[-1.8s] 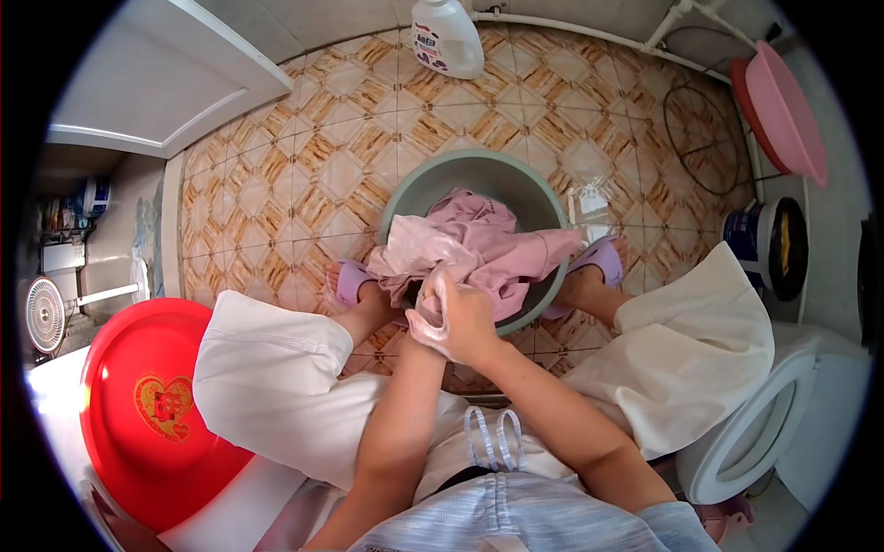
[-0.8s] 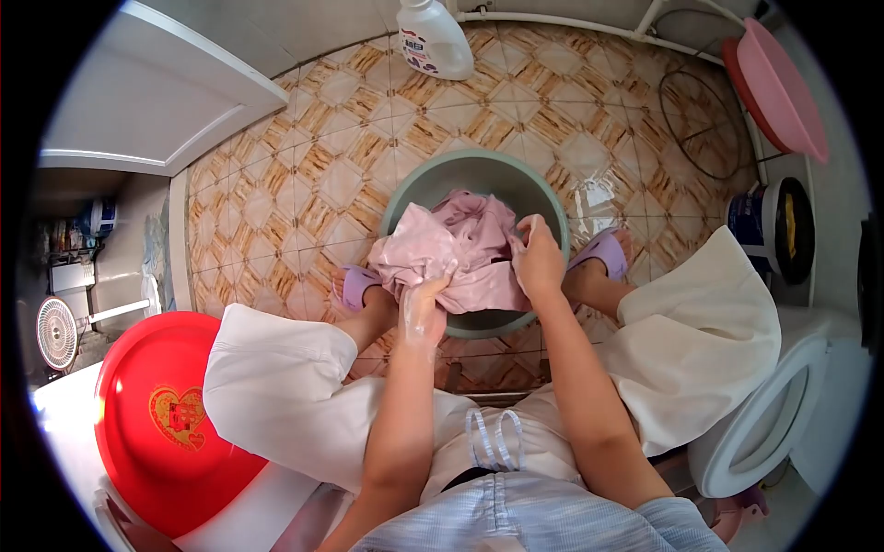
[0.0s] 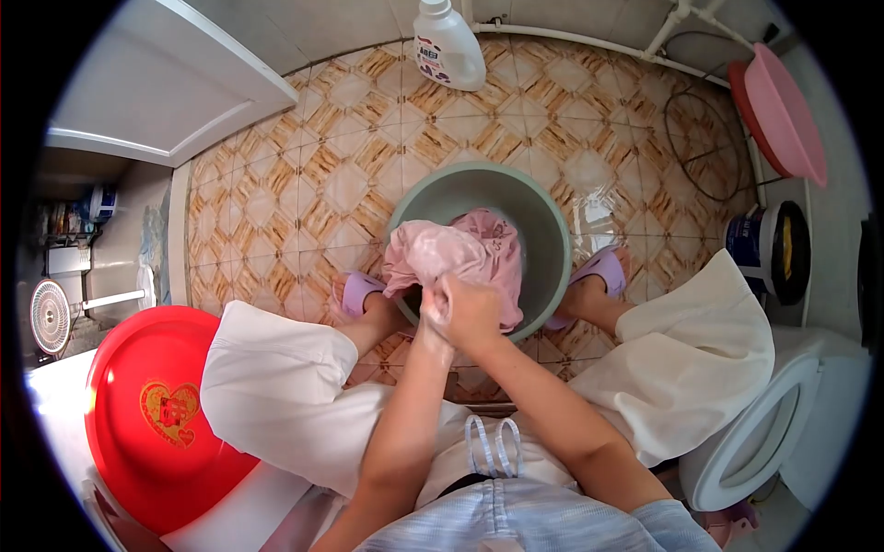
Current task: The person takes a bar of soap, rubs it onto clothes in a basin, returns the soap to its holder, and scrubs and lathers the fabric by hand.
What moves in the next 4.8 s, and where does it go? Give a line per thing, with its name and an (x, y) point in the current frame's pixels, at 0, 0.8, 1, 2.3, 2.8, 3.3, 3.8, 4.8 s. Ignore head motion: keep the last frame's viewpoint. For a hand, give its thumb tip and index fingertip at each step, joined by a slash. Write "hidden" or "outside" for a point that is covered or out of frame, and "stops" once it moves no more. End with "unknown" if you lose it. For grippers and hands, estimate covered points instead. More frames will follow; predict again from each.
pink garment: (459, 258) (464, 254) (476, 262) (463, 270) (459, 260) (464, 260) (469, 261) (476, 253)
left hand: (432, 286)/(453, 273) (451, 267)/(466, 263) (459, 280)/(464, 278) (427, 269)/(442, 256) (429, 254)/(426, 232) (474, 275)/(479, 254) (440, 287)/(453, 269) (470, 274)/(482, 268)
right hand: (430, 299)/(442, 286) (460, 261)/(475, 272) (436, 289)/(451, 300) (477, 250)/(493, 264) (506, 250)/(507, 249) (487, 254)/(504, 249) (439, 299)/(447, 294) (452, 285)/(458, 289)

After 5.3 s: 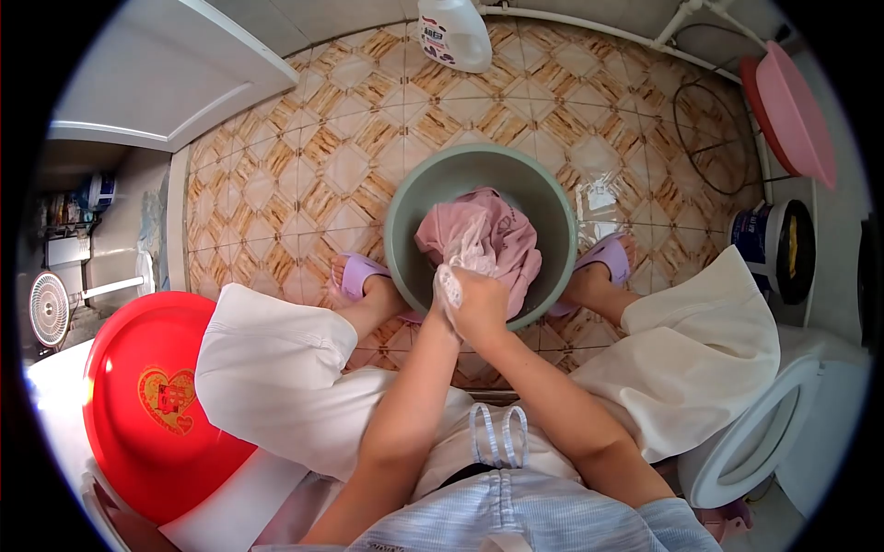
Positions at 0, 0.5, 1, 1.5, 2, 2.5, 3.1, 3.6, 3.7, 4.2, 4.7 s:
pink garment: (479, 243) (479, 244) (482, 249) (474, 243) (474, 253) (462, 240) (479, 242) (485, 251) (481, 248) (459, 231) (457, 234)
left hand: (468, 245)/(483, 234) (470, 254)/(484, 241) (456, 267)/(472, 257) (469, 253)/(485, 240) (450, 236)/(453, 216) (427, 232)/(425, 216) (467, 249)/(483, 240) (425, 224)/(449, 212) (400, 227)/(418, 213) (392, 231)/(388, 225) (394, 248)/(384, 247)
right hand: (454, 266)/(458, 270) (485, 240)/(489, 244) (437, 294)/(449, 293) (474, 246)/(482, 252) (495, 254)/(492, 230) (469, 251)/(473, 240) (464, 240)/(473, 249) (542, 206)/(536, 222) (594, 195)/(583, 210) (541, 209)/(535, 228) (529, 219)/(531, 223)

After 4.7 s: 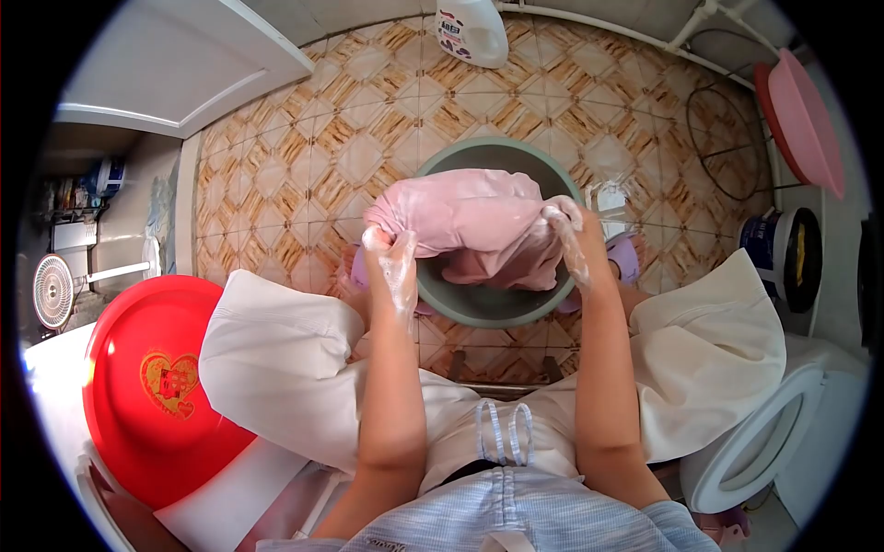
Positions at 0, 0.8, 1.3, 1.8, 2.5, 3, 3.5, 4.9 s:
pink garment: (472, 224) (504, 222) (493, 222) (493, 235) (493, 239) (489, 237) (497, 237) (496, 240)
left hand: (409, 235)/(398, 234) (454, 225)/(445, 202) (426, 203)/(471, 205) (477, 242)/(499, 236) (484, 239)/(503, 235) (477, 244)/(497, 240) (498, 266)/(501, 255) (477, 243)/(492, 240)
right hand: (544, 211)/(546, 216) (567, 219)/(553, 219) (552, 201)/(538, 209) (460, 248)/(478, 261) (487, 238)/(493, 240) (487, 236)/(494, 243) (462, 257)/(471, 263) (455, 265)/(463, 269)

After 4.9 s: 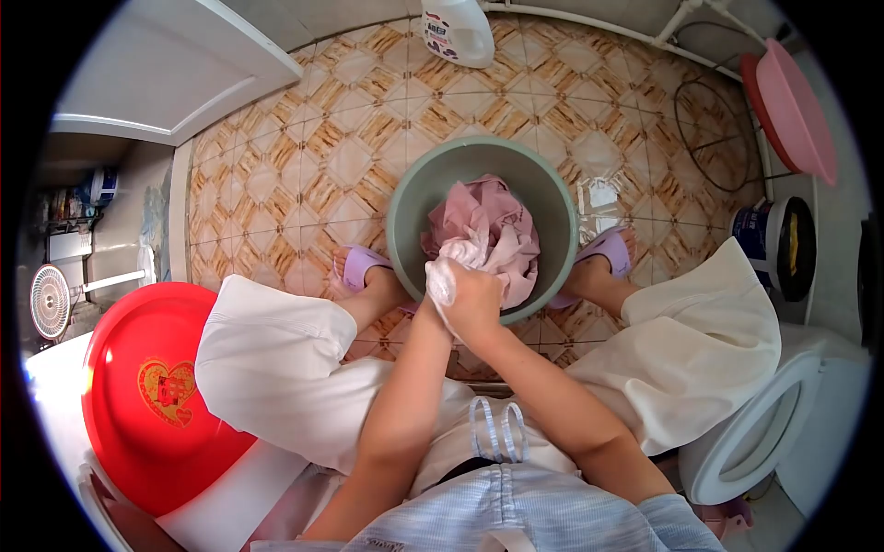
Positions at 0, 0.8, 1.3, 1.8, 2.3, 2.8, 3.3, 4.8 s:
left hand: (465, 241)/(480, 238) (462, 246)/(473, 240) (379, 213)/(412, 205) (451, 255)/(469, 237) (455, 240)/(470, 224) (445, 253)/(454, 239) (446, 237)/(467, 224) (456, 246)/(472, 240)
right hand: (443, 263)/(452, 268) (484, 227)/(490, 226) (515, 230)/(522, 220) (457, 248)/(474, 243) (481, 238)/(491, 237) (439, 272)/(447, 272) (464, 239)/(476, 245) (453, 245)/(469, 239)

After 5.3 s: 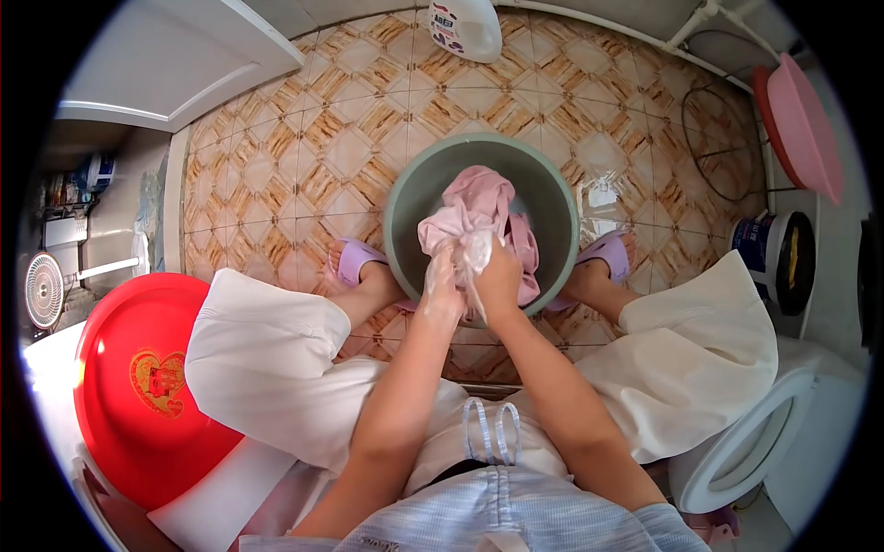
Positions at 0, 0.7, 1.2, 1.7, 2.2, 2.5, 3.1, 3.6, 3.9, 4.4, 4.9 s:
pink garment: (475, 226) (482, 243) (431, 227) (471, 221) (492, 252) (489, 243) (484, 254) (474, 232) (460, 225) (461, 232) (468, 233)
left hand: (456, 239)/(464, 237) (440, 240)/(454, 241) (394, 238)/(411, 216) (384, 215)/(393, 200) (454, 253)/(466, 245) (466, 252)/(482, 248) (461, 247)/(479, 249) (452, 220)/(445, 223) (430, 227)/(433, 214) (404, 215)/(416, 203) (452, 231)/(472, 222)
right hand: (464, 244)/(479, 238) (451, 258)/(458, 260) (493, 259)/(489, 216) (596, 197)/(592, 200) (411, 293)/(425, 281) (472, 236)/(483, 243) (434, 277)/(444, 276) (519, 228)/(529, 214) (493, 251)/(509, 216) (492, 247)/(498, 230) (472, 234)/(481, 244)

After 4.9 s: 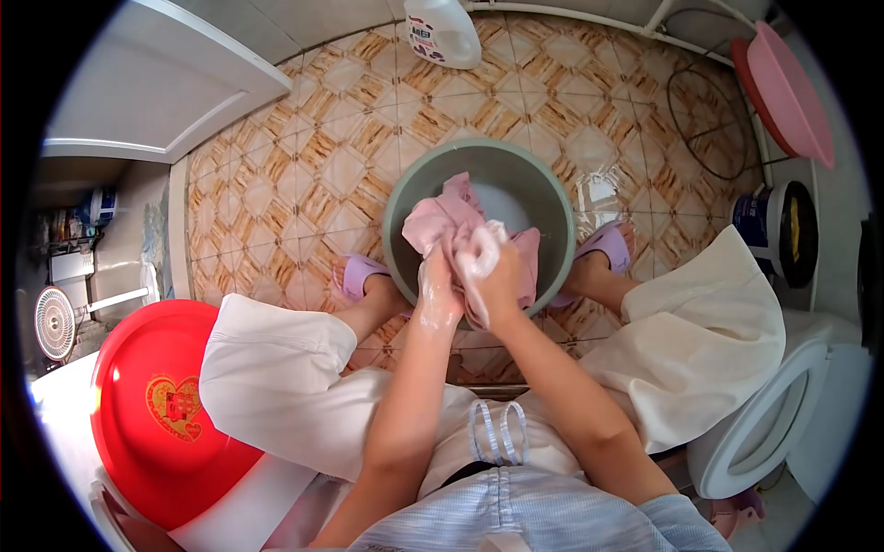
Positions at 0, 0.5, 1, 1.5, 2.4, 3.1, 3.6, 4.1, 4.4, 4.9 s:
pink garment: (461, 237) (467, 235) (450, 249) (452, 239) (474, 233) (468, 235) (473, 238) (468, 256) (474, 232) (472, 231)
left hand: (446, 237)/(465, 227) (456, 244)/(465, 228) (405, 225)/(413, 212) (439, 222)/(437, 208) (450, 249)/(470, 233) (445, 249)/(468, 244) (437, 258)/(462, 250) (418, 242)/(440, 219) (399, 231)/(412, 211) (476, 249)/(467, 229)
right hand: (464, 238)/(474, 247) (453, 247)/(466, 258) (517, 248)/(520, 244) (479, 241)/(479, 232) (468, 228)/(491, 231) (451, 244)/(473, 251) (445, 243)/(464, 249) (516, 206)/(527, 216) (471, 257)/(478, 244) (511, 221)/(492, 213)

